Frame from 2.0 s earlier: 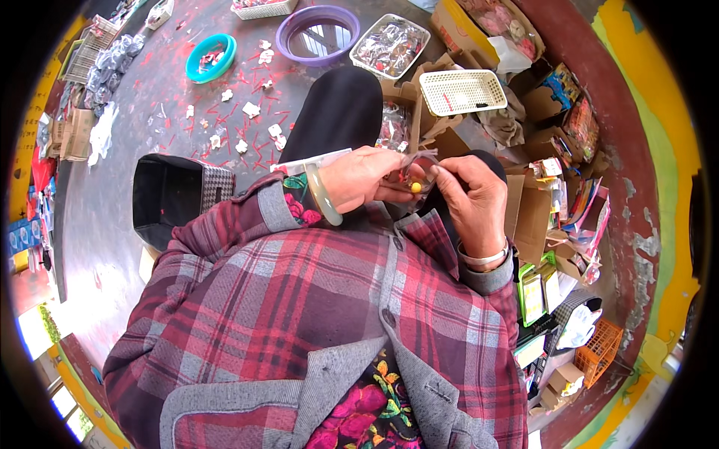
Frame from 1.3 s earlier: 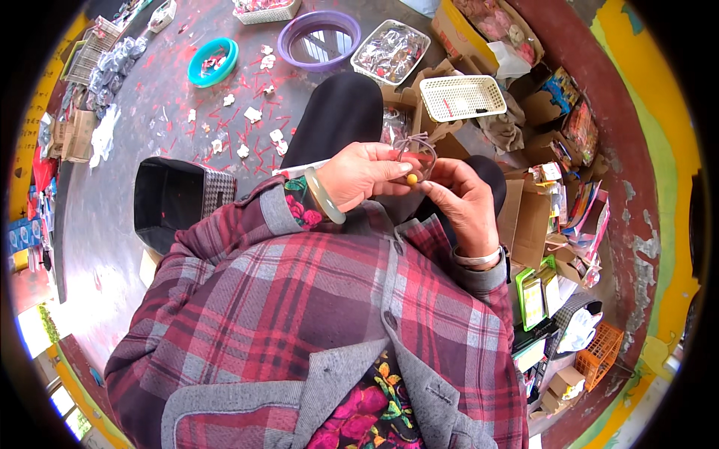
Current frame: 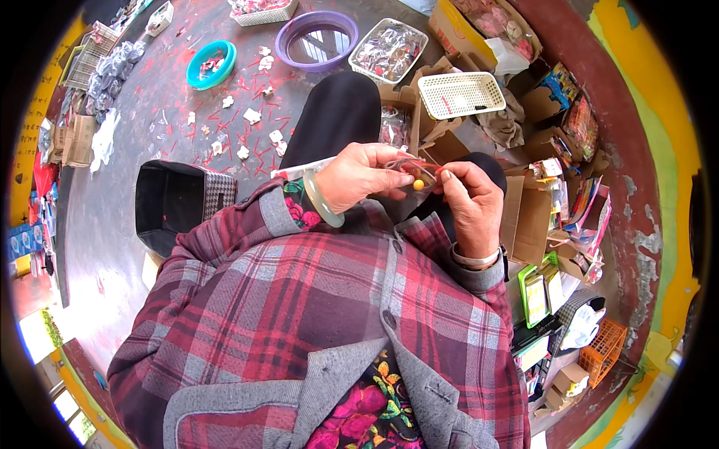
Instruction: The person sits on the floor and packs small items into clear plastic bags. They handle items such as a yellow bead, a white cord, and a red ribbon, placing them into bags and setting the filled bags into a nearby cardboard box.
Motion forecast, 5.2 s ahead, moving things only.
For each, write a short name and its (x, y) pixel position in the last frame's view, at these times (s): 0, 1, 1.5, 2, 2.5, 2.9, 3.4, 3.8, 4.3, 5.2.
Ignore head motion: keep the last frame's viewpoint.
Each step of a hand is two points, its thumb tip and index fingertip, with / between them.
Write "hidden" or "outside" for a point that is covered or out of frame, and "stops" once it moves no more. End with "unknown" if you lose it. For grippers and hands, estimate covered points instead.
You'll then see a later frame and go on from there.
cord bracelet with yellow bead: (411, 175) (414, 182) (407, 187) (405, 191) (407, 187) (402, 193) (399, 195) (398, 195) (403, 181) (407, 184)
thin red peel-off strip: (421, 165) (423, 162) (412, 164) (415, 165) (420, 162) (414, 167) (414, 166) (416, 166) (418, 150) (417, 147)
left hand: (406, 175)/(420, 165) (401, 179)/(418, 162) (400, 176)/(405, 168) (401, 169)/(414, 165) (397, 155)/(413, 161) (404, 160)/(421, 165) (405, 160)/(424, 166) (403, 159)/(421, 165) (393, 144)/(413, 149) (396, 153)/(410, 161)
right hand: (445, 176)/(439, 173) (447, 182)/(444, 178) (431, 186)/(428, 184) (438, 184)/(432, 181) (439, 177)/(438, 170) (424, 188)/(422, 175) (416, 195)/(413, 179) (416, 193)/(413, 177) (426, 175)/(424, 166) (435, 165)/(426, 168)

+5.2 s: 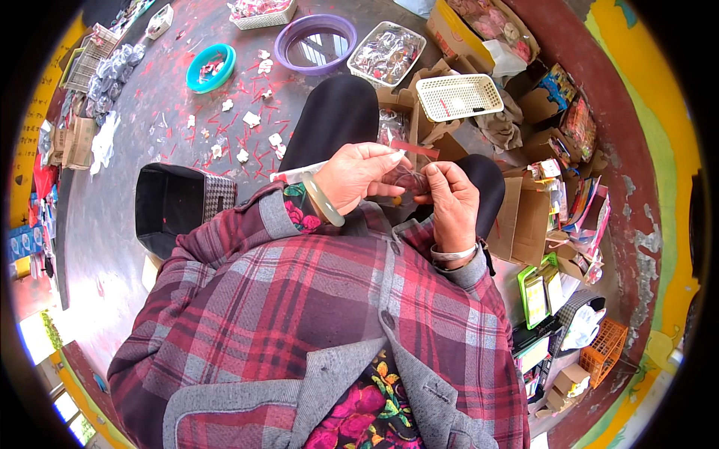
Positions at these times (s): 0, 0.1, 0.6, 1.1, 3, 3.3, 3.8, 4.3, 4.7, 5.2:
small clear plastic bag: (408, 181) (407, 182) (405, 181) (401, 166) (402, 183) (403, 194) (402, 208) (406, 198) (405, 193) (410, 194)
thin red peel-off strip: (415, 149) (415, 149) (414, 151) (401, 128) (415, 155) (411, 164) (418, 170) (426, 176) (452, 170) (506, 221)
left hand: (394, 155)/(408, 163) (393, 156)/(408, 164) (388, 149)/(407, 156) (376, 132)/(399, 140) (400, 162)/(417, 159) (406, 176)/(422, 168) (408, 188)/(420, 175) (406, 180)/(416, 179) (398, 160)/(414, 166) (395, 158)/(411, 165)
right hand: (433, 167)/(424, 169) (433, 167)/(424, 170) (430, 170)/(423, 174) (409, 181)/(405, 181) (438, 172)/(443, 161) (421, 176)/(423, 163) (418, 182)/(421, 172) (438, 180)/(438, 174) (475, 173)/(473, 168) (525, 225)/(525, 220)

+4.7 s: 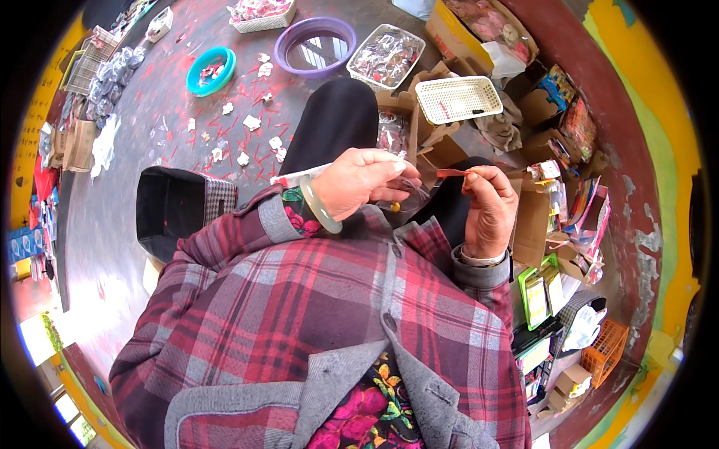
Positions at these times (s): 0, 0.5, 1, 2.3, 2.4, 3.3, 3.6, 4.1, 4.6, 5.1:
thin red peel-off strip: (452, 173) (506, 223) (500, 271) hidden hidden hidden hidden hidden hidden hidden
left hand: (398, 164)/(414, 170) (395, 162)/(411, 168) (394, 161)/(409, 169) (389, 158)/(407, 166) (392, 158)/(410, 166) (393, 159)/(408, 167) (398, 161)/(415, 167) (400, 169)/(418, 176) (405, 182)/(415, 183) (403, 176)/(418, 176)
right hand: (474, 176)/(473, 171) (525, 227)/(525, 222) (501, 281)/(499, 280) (502, 294)/(502, 280) (485, 301)/(487, 290) (551, 286)/(542, 284) (478, 215)/(480, 193) (437, 194)/(435, 189) (435, 194)/(431, 188) (436, 196)/(433, 179)

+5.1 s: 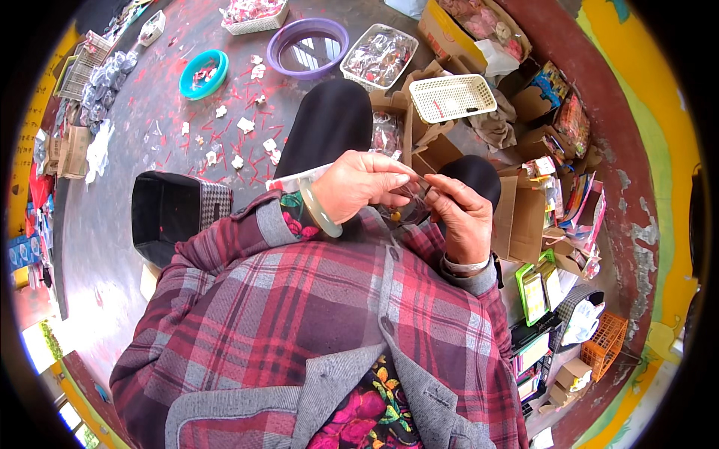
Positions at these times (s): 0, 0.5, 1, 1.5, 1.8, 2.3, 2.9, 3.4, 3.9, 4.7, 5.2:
small clear plastic bag: (408, 204) (409, 209) (408, 210) (407, 209) (406, 209) (404, 203) (402, 207) (406, 204) (405, 215) (405, 212) (405, 187)
left hand: (399, 176)/(414, 176) (398, 174)/(415, 176) (395, 176)/(414, 175) (401, 178)/(411, 182) (399, 176)/(409, 180) (405, 184)/(415, 184) (403, 187)/(414, 192) (399, 173)/(412, 182) (407, 204)/(410, 198) (403, 179)/(408, 188) (400, 165)/(407, 177)
right hand: (433, 195)/(429, 178) (438, 198)/(430, 187) (440, 193)/(432, 191) (436, 195)/(429, 191) (436, 194)/(426, 192) (429, 189)/(426, 181) (420, 201)/(424, 202) (434, 199)/(437, 201) (423, 206)/(430, 203) (438, 194)/(438, 201) (451, 157)/(435, 164)

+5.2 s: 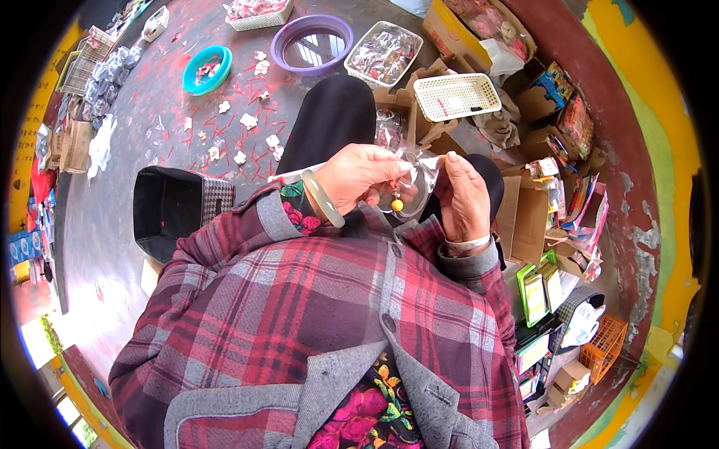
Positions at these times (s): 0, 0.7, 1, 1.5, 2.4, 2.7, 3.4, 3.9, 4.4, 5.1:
cord bracelet with yellow bead: (403, 189) (411, 193) (424, 175) (424, 161) (425, 174) (426, 174) (424, 169) (419, 171) (450, 161) (413, 136)
small clear plastic bag: (408, 185) (405, 188) (415, 174) (420, 158) (419, 174) (422, 174) (422, 168) (417, 170) (444, 157) (410, 132)
stack of clear plastic bags: (294, 175) (294, 175) (294, 175) (294, 175) (294, 175) (294, 175) (294, 175) (294, 175) (294, 175) (311, 184)
left hand: (403, 163)/(410, 175) (392, 145)/(402, 151) (392, 152)/(398, 157) (384, 142)/(393, 145) (392, 150)/(401, 154) (391, 149)/(402, 156) (388, 146)/(401, 151) (387, 144)/(400, 153) (357, 117)/(377, 120) (290, 171)/(295, 190)
right hand: (455, 156)/(438, 163) (425, 197)/(421, 201) (454, 170)/(439, 177) (445, 177)/(439, 180) (456, 174)/(448, 171) (459, 172)/(450, 171) (453, 175)/(448, 172) (449, 176)/(445, 173) (478, 175)/(474, 171) (426, 138)/(424, 140)

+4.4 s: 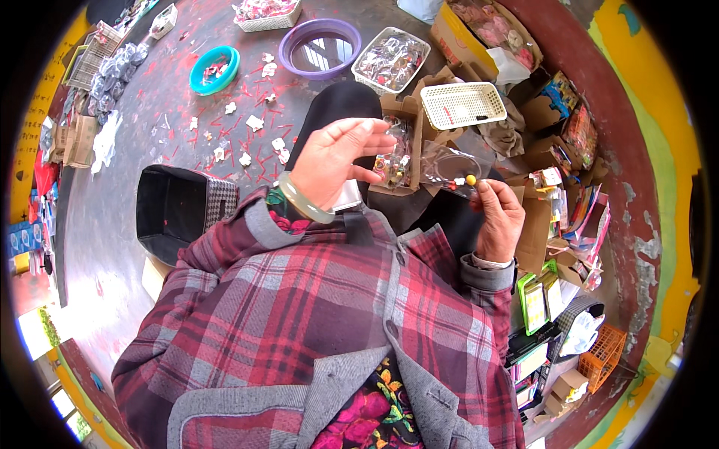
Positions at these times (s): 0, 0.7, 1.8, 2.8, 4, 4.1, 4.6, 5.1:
cord bracelet with yellow bead: (456, 171) (419, 144) hidden hidden hidden hidden hidden hidden
small clear plastic bag: (449, 166) (416, 140) hidden hidden hidden hidden hidden hidden
stack of clear plastic bags: (340, 195) (316, 187) (312, 183) (303, 187) (327, 186) (331, 177) stops
left hand: (366, 125)/(385, 129) (296, 176)/(301, 196) (291, 185)/(297, 203) (284, 186)/(291, 200) (309, 183)/(302, 175) (312, 174)/(307, 164) (314, 182)/(311, 169) (305, 178)/(310, 171)
right hand: (483, 185)/(479, 181) (432, 146)/(430, 148) (383, 154)/(393, 138) (402, 114)/(400, 117) (368, 182)/(375, 186) (371, 176)/(378, 182) (366, 183)/(376, 187) (366, 182)/(375, 185)

